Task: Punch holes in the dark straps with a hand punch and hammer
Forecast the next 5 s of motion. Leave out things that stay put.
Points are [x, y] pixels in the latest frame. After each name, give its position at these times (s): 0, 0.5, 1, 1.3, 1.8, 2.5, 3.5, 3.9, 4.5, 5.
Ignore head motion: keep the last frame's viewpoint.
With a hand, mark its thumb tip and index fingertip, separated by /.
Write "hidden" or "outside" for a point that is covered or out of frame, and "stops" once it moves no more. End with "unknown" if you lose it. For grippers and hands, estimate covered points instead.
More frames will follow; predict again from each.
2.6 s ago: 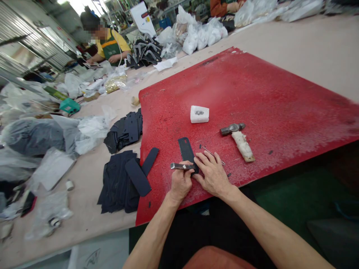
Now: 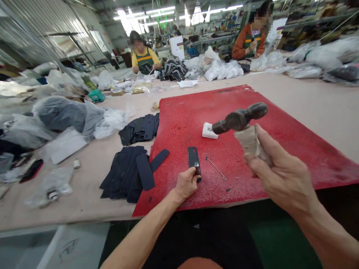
metal hand punch: [197, 171] [198, 170] [198, 172] [197, 172] [181, 163] [165, 171] [166, 169] [168, 169] [172, 173] [173, 171]
hammer with cloth-wrapped handle: [248, 140] [239, 151] [232, 159] [229, 164] [243, 162] stops
dark strap: [194, 161] [194, 161] [194, 161] [194, 161] [194, 161] [189, 165] [211, 157] [212, 153] [169, 131] hidden
left hand: [197, 177]/[199, 176] [196, 177]/[198, 177] [197, 177]/[198, 178] [196, 177]/[198, 178] [188, 168]/[190, 168] [173, 171]/[176, 170] [175, 170]/[176, 171] [176, 171]/[177, 172] [176, 175]/[180, 176] [178, 178]/[179, 177]

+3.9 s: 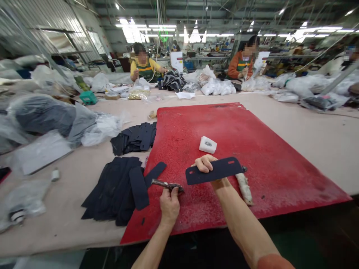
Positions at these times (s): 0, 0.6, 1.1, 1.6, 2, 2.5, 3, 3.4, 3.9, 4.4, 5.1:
metal hand punch: [167, 185] [171, 189] [172, 187] [172, 187] [169, 186] [164, 187] [167, 185] [178, 173] [185, 171] [186, 171] [190, 171]
dark strap: [214, 170] [166, 142] hidden hidden hidden hidden hidden hidden hidden hidden hidden
dark strap: [154, 174] [154, 174] [153, 176] [155, 179] [184, 176] [198, 196] [197, 194] [193, 192] stops
left hand: [176, 187]/[176, 188] [176, 192]/[179, 193] [177, 195]/[178, 194] [177, 194]/[178, 193] [175, 190]/[177, 190] [174, 187]/[175, 187] [176, 187]/[177, 187] [187, 178]/[189, 177] [192, 176]/[194, 175] stops
right hand: [211, 158]/[208, 166] [166, 140]/[166, 142] [156, 165]/[154, 161] [162, 181]/[159, 173] [192, 175]/[187, 177] [204, 187]/[196, 180] [194, 199]/[200, 184] [191, 203]/[196, 187] stops

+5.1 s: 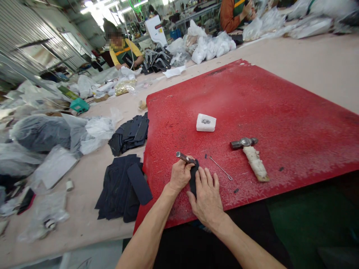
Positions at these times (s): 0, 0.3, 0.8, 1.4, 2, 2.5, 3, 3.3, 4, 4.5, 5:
right hand: [191, 191]/[196, 172] [191, 191]/[195, 172] [191, 191]/[197, 172] [188, 191]/[197, 171] [188, 191]/[197, 171] [188, 191]/[197, 171] [188, 191]/[197, 172] [188, 192]/[197, 172] [188, 193]/[197, 172] [205, 190]/[206, 177] [245, 165]/[252, 160]

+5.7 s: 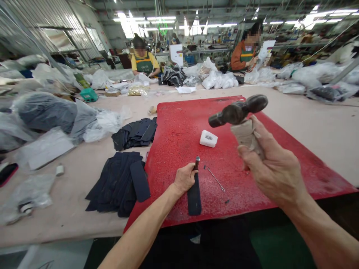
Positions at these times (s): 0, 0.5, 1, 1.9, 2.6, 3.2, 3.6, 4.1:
metal hand punch: [196, 164] [197, 165] [195, 168] [189, 161] [181, 171] [184, 175] stops
hammer with cloth-wrapped handle: [245, 135] [224, 149] [207, 160] [244, 169] stops
dark strap: [194, 193] [194, 193] [194, 193] [195, 194] [192, 171] stops
left hand: [195, 172]/[197, 171] [194, 172]/[196, 172] [194, 172]/[195, 172] [192, 168]/[194, 168] [187, 178]/[191, 176] [190, 181]/[194, 179] stops

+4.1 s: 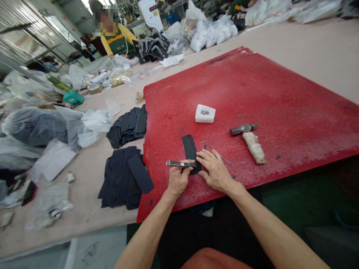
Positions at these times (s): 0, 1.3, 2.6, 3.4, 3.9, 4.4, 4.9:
metal hand punch: [181, 164] [179, 161] [183, 164] [182, 164] [186, 165] [187, 163] [189, 163]

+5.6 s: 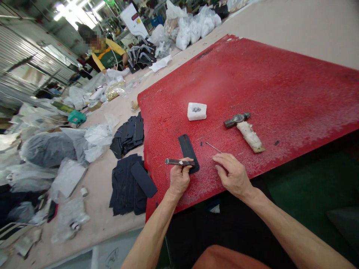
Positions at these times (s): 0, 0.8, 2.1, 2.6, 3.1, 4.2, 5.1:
metal hand punch: [179, 162] [184, 162] [192, 161] [191, 160] [193, 160] [163, 169] [161, 168]
hammer with cloth-wrapped handle: [245, 129] [245, 130] [194, 139] hidden hidden [238, 134] [238, 134]
dark strap: [188, 153] [188, 153] [188, 153] [188, 153] [188, 153] [188, 153] [194, 138]
left hand: [188, 165]/[192, 162] [190, 166]/[193, 163] [191, 168]/[193, 168] [191, 167]/[193, 168] [192, 167]/[194, 168] [171, 171]/[175, 168] [169, 169]/[173, 168]
right hand: [219, 167]/[211, 160] [244, 144]/[251, 132] [211, 181]/[182, 144] unknown

